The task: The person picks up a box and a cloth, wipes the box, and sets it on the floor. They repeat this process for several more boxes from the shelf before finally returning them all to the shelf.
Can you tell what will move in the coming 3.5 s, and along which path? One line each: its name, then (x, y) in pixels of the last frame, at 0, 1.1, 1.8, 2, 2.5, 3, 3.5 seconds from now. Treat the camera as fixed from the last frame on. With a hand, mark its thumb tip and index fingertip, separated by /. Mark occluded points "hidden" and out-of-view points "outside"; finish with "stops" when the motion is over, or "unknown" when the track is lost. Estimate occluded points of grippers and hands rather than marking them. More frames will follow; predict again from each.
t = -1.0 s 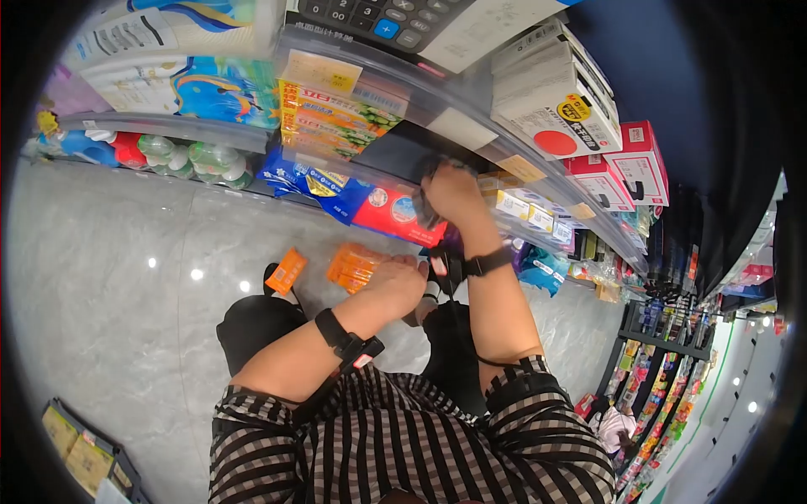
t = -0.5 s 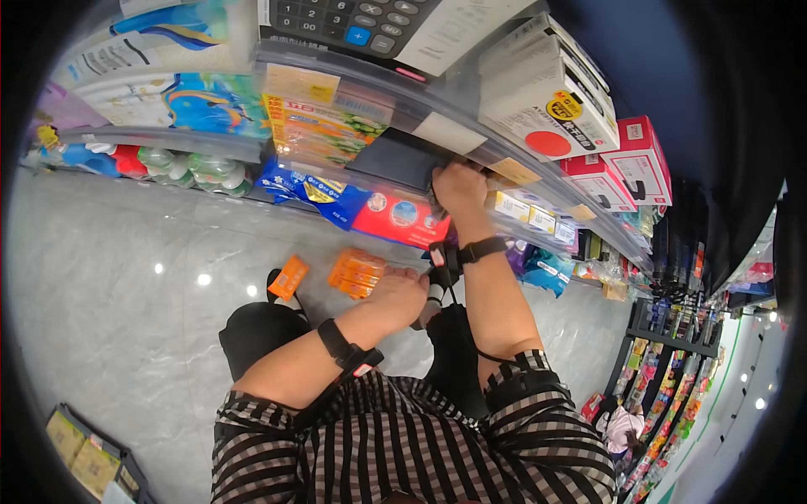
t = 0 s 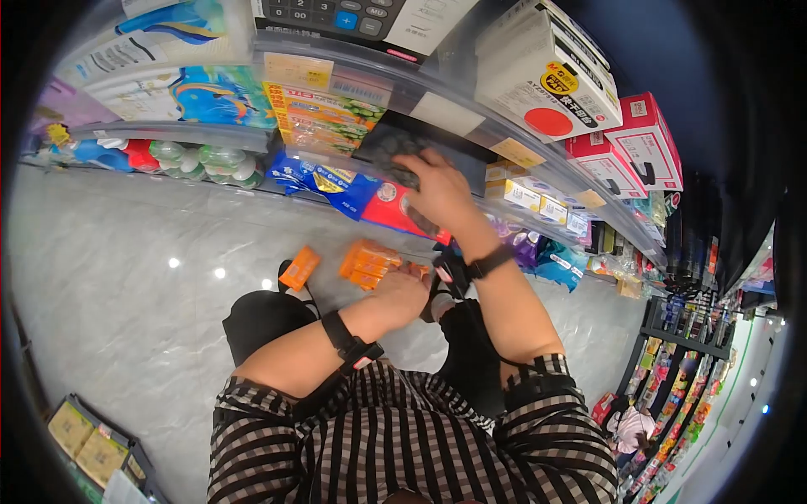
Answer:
gray patterned cloth: (400, 160) (460, 271) (436, 269) (442, 266) (463, 276) (461, 241) (439, 267)
small orange box: (300, 267) (300, 267) (307, 263) (302, 264) (427, 298) (437, 267) (415, 248)
left hand: (413, 296)/(418, 281) (318, 275)/(306, 268) (308, 269)/(293, 264) (310, 271)/(301, 271) (424, 279)/(429, 257) (420, 250)/(433, 258) (409, 238)/(411, 230)
right hand: (416, 192)/(399, 160) (479, 290)/(466, 263) (456, 294)/(440, 265) (457, 286)/(445, 256) (458, 324)/(469, 272) (469, 228)/(468, 211) (443, 264)/(443, 231)

